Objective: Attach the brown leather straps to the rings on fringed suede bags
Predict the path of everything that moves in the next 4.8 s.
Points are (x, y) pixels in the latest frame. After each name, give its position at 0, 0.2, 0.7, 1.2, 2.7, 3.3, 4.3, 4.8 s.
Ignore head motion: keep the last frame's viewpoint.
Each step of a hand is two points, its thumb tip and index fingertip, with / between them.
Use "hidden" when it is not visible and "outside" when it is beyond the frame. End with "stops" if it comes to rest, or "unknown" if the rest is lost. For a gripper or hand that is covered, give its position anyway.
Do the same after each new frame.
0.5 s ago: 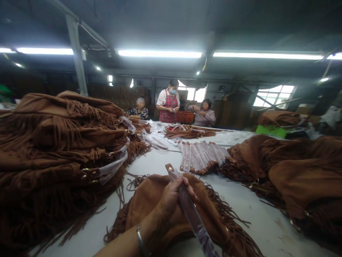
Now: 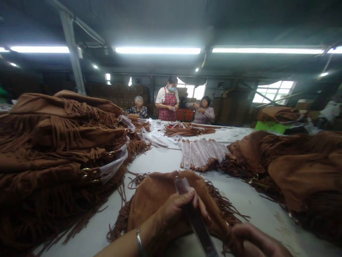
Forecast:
fringed brown suede bag: (166, 200) (166, 200) (166, 200) (166, 200) hidden (136, 195) (136, 196) (134, 199)
brown leather strap in plastic wrap: (203, 234) (216, 256) outside outside outside outside (256, 246) outside
left hand: (192, 190)/(195, 206) (216, 210)/(218, 231) (189, 186)/(195, 202) (224, 222)/(213, 215) unknown
right hand: (238, 225)/(226, 225) (207, 197)/(195, 191) (207, 209)/(197, 201) (222, 232)/(224, 242) (251, 203)/(245, 205) (214, 188)/(213, 186) (214, 195)/(213, 204) (205, 190)/(210, 197)

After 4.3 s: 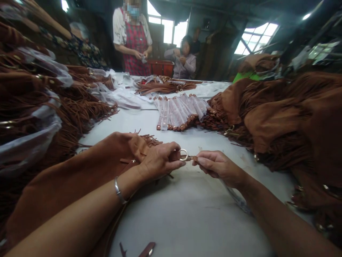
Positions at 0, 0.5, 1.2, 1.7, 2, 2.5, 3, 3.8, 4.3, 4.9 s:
brown leather strap in plastic wrap: (242, 204) (230, 217) (231, 217) (217, 234) (231, 236) (217, 243) (219, 255) (246, 190) (236, 191) (236, 194)
left hand: (184, 162)/(179, 154) (182, 164)/(177, 152) (184, 170)/(178, 153) (188, 165)/(177, 161) (186, 176)/(182, 167) (185, 171)/(180, 164) (185, 175)/(181, 167) (187, 181)/(182, 169) (188, 179)/(183, 170) (186, 178)/(184, 168)
right hand: (198, 157)/(194, 165) (187, 152)/(192, 158) (179, 154)/(185, 160) (186, 151)/(187, 159) (183, 161)/(188, 168) (188, 158)/(188, 166) (190, 162)/(187, 170) (189, 160)/(195, 166) (190, 163)/(190, 169) (193, 170)/(196, 175)

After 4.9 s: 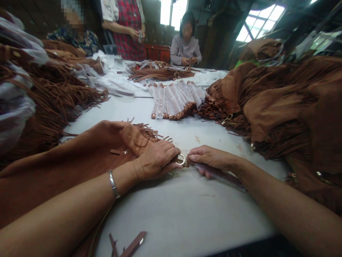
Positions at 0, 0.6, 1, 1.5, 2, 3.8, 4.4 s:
fringed brown suede bag: (75, 166) (73, 165) (71, 165) (72, 167) (68, 171) (40, 193) (85, 194)
brown leather strap in plastic wrap: (232, 181) (222, 173) (221, 174) (226, 181) (232, 190) (223, 155) (209, 168)
left hand: (181, 166)/(179, 156) (182, 167)/(179, 157) (181, 168)/(182, 157) (179, 171)/(179, 160) (178, 173)/(179, 162) (204, 158)/(189, 156) (198, 189)/(200, 196)
right hand: (188, 158)/(191, 164) (183, 149)/(187, 155) (184, 152)/(187, 158) (184, 163)/(189, 168) (182, 172)/(188, 180) (217, 133)/(214, 141) (216, 135)/(207, 144)

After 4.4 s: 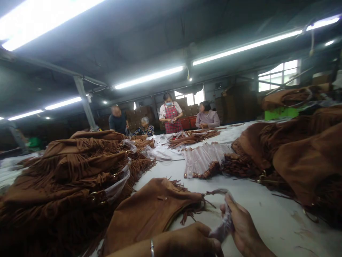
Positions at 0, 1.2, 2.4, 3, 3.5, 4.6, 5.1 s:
fringed brown suede bag: (147, 213) (147, 213) (147, 213) (147, 207) hidden (159, 205) (161, 211)
brown leather strap in plastic wrap: (226, 225) (223, 218) (244, 220) (241, 220) (236, 206) (209, 198) (216, 202)
left hand: (218, 247)/outside (200, 218)/(194, 230) (185, 225)/(192, 212) (172, 216)/(167, 218) unknown
right hand: (223, 192)/(223, 201) (213, 214)/(218, 226) (201, 236)/(200, 238) (202, 225)/(202, 229) (208, 215)/(210, 220) (202, 212)/(206, 222) (201, 218)/(208, 234)

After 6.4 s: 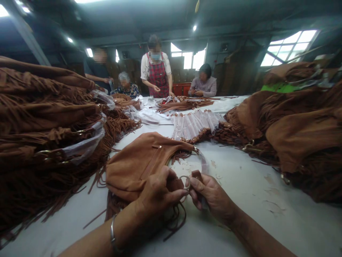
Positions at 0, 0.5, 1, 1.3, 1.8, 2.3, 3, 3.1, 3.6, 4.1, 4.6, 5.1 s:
brown leather strap in plastic wrap: (205, 168) (204, 169) (205, 171) (206, 171) (204, 170) (207, 170) (206, 169) (207, 169) (213, 169) (220, 174) (225, 177) (220, 183)
left hand: (184, 190)/(174, 181) (189, 200)/(179, 185) (187, 204)/(186, 186) (184, 206)/(181, 189) (184, 210)/(184, 193) (186, 199)/(179, 186) (187, 203)/(182, 193) (187, 202)/(182, 194) (189, 200)/(186, 197) (201, 211)/(188, 192) (189, 207)/(182, 203) (187, 212)/(182, 209)
right hand: (190, 177)/(188, 185) (191, 179)/(191, 188) (189, 182)/(194, 185) (189, 186)/(194, 187) (188, 189)/(192, 190) (189, 178)/(189, 189) (188, 181)/(193, 191) (189, 178)/(191, 189) (190, 179)/(194, 187) (189, 190)/(193, 197) (198, 202)/(205, 207) (200, 219)/(213, 235)

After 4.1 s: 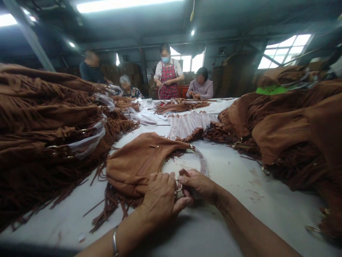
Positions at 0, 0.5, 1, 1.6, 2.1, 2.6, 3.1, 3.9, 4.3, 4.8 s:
brown leather strap in plastic wrap: (204, 164) (210, 168) (203, 172) (203, 176) (200, 174) (203, 174) (203, 175) (200, 172) (196, 172) (195, 170)
left hand: (187, 196)/(178, 182) (178, 194)/(172, 191) (177, 198)/(173, 196) (178, 208)/(174, 198) (174, 201)/(170, 195) (172, 200)/(170, 196) (170, 194)/(169, 194) (172, 198)/(169, 193) (167, 193)/(164, 192) (170, 204)/(169, 201)
right hand: (177, 178)/(181, 184) (186, 189)/(192, 194) (184, 199)/(195, 214) (181, 209)/(197, 215) (178, 199)/(192, 208) (177, 194)/(188, 204) (180, 197)/(186, 203) (177, 197)/(184, 200) (173, 201)/(179, 205) (173, 204)/(179, 207)

